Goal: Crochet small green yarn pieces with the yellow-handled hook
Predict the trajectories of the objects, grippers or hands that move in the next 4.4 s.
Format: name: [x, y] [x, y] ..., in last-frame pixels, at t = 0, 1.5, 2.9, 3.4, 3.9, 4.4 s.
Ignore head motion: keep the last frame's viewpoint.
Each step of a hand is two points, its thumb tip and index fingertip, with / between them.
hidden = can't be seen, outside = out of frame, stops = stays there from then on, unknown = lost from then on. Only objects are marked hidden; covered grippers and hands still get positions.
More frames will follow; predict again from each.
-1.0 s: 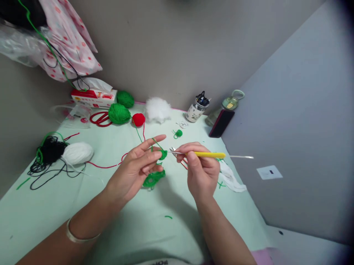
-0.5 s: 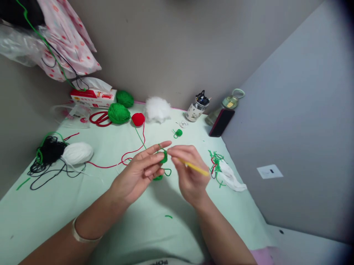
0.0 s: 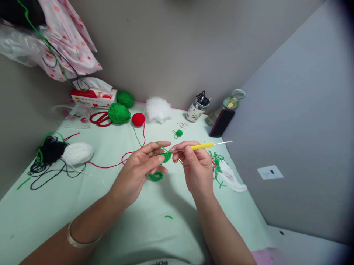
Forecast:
yellow-handled crochet hook: [200, 146] [199, 152] [208, 157] [200, 152] [200, 149] [207, 153]
right hand: [186, 146]/[178, 149] [180, 150]/[172, 151] [182, 153]/[174, 152] [183, 149]/[176, 150] [182, 148]/[176, 149] [187, 151]/[176, 155]

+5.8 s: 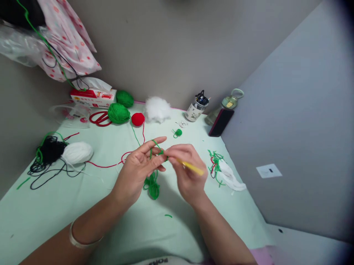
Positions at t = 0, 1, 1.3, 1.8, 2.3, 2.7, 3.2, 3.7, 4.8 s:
yellow-handled crochet hook: [192, 168] [204, 151] [208, 158] [181, 190] [197, 158] [207, 156] [201, 145] [199, 171] [201, 145]
right hand: [170, 158]/[163, 154] [185, 150]/[176, 153] [185, 156]/[175, 156] [170, 164]/[159, 163] [177, 154]/[168, 153] [182, 153]/[173, 152] [186, 146]/[177, 151] [176, 160]/[167, 157] [187, 146]/[177, 151]

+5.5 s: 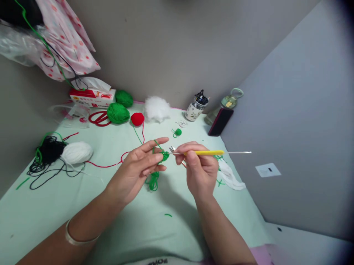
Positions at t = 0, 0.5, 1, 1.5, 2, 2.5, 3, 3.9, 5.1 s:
yellow-handled crochet hook: [208, 153] [200, 168] [200, 145] [178, 189] [197, 156] [203, 152] [202, 146] [198, 159] [194, 182]
right hand: [186, 152]/[175, 153] [177, 158]/[169, 153] [186, 144]/[178, 149] [168, 164]/[157, 161] [176, 153]/[168, 153] [183, 150]/[173, 151] [187, 147]/[177, 152] [174, 156]/[165, 153] [172, 164]/[162, 161]

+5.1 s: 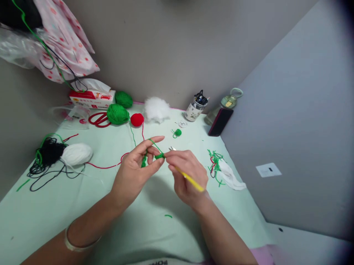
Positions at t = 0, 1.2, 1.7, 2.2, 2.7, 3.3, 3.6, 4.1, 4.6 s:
yellow-handled crochet hook: [193, 182] [194, 155] [203, 154] [210, 155] [195, 176] [202, 147] [177, 188] [197, 158] [196, 157]
small green crochet piece: [160, 156] [165, 159] [161, 156] [161, 156] [163, 159] [163, 158] [159, 158] [164, 156] [165, 161]
left hand: [166, 157]/[164, 139] [167, 156]/[171, 143] [165, 157]/[166, 142] [164, 153]/[168, 140] [164, 152]/[170, 144] [165, 156]/[168, 141] [167, 157]/[165, 138] [168, 155]/[168, 139] [166, 155]/[168, 140]
right hand: [171, 164]/[160, 161] [176, 152]/[168, 153] [182, 153]/[172, 155] [186, 153]/[176, 153] [176, 160]/[165, 156] [186, 148]/[176, 152] [168, 165]/[158, 161] [173, 156]/[164, 153] [178, 153]/[169, 155]

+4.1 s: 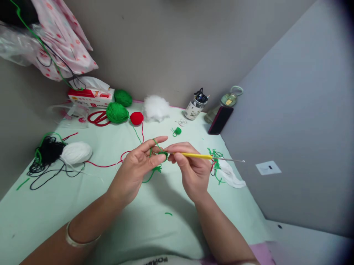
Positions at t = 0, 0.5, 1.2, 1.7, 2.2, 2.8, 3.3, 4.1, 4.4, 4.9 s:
yellow-handled crochet hook: [197, 156] [196, 155] [176, 187] [197, 155] [196, 154] [202, 156] [207, 153] [193, 151] [195, 147] [207, 144]
right hand: [173, 154]/[164, 152] [178, 151]/[169, 153] [167, 164]/[156, 159] [174, 155]/[165, 152] [179, 149]/[170, 150] [179, 154]/[169, 153] [185, 151]/[175, 151] [175, 149]/[167, 150] [177, 147]/[170, 147] [190, 144]/[181, 146]

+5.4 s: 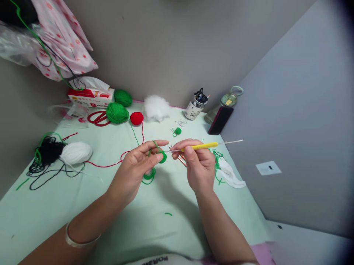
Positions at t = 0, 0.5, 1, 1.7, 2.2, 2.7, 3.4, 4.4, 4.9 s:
yellow-handled crochet hook: [203, 146] [197, 148] [204, 145] [200, 153] [195, 165] [194, 152] [204, 154] [174, 186] [198, 152]
left hand: [166, 152]/[168, 142] [169, 154]/[163, 132] [165, 153]/[159, 130] [167, 152]/[166, 135] [169, 154]/[162, 132] [166, 153]/[167, 137] [163, 154]/[164, 139] [165, 151]/[166, 137] [168, 152]/[168, 138]
right hand: [186, 146]/[177, 150] [179, 149]/[171, 151] [187, 146]/[177, 149] [181, 151]/[172, 152] [172, 156]/[162, 154] [177, 149]/[169, 151] [183, 152]/[173, 153] [168, 162]/[156, 159] [175, 150]/[167, 149]

